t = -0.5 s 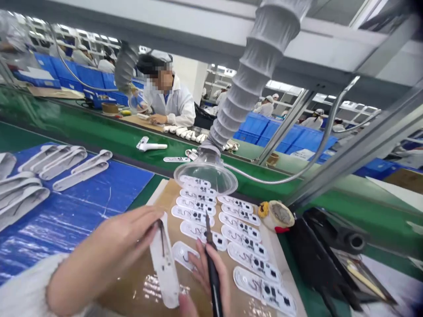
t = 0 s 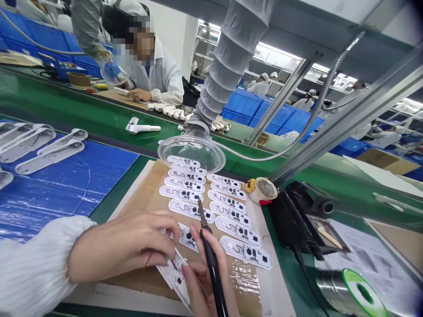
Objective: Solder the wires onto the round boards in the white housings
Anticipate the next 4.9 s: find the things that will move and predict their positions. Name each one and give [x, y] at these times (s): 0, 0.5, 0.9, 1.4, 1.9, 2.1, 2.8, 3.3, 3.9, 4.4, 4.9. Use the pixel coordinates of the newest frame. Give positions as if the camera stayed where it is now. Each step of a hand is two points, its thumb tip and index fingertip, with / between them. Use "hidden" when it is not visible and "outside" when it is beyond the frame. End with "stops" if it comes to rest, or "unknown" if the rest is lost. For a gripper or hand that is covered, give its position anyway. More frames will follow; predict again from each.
black soldering iron: [213, 269] [210, 272] [207, 275] [204, 285] [260, 278] [256, 276] [251, 277] [255, 279] [304, 248] [228, 282] [241, 282]
white plastic housing with wires: [176, 275] [132, 248] [144, 236] [154, 226] stops
white oval plate with circuit boards: [188, 238] [188, 238] [155, 261] [160, 251] [156, 252] [156, 252] [156, 251] [155, 251] [156, 250] stops
left hand: [164, 250]/[168, 266] [143, 202]/[147, 206] [159, 235]/[169, 245] [173, 245]/[177, 253] [177, 245]/[179, 252] [177, 245]/[179, 251] [178, 244]/[178, 251] [180, 245]/[180, 250] [179, 244]/[181, 249] [170, 255]/[182, 258] [174, 250]/[179, 257]

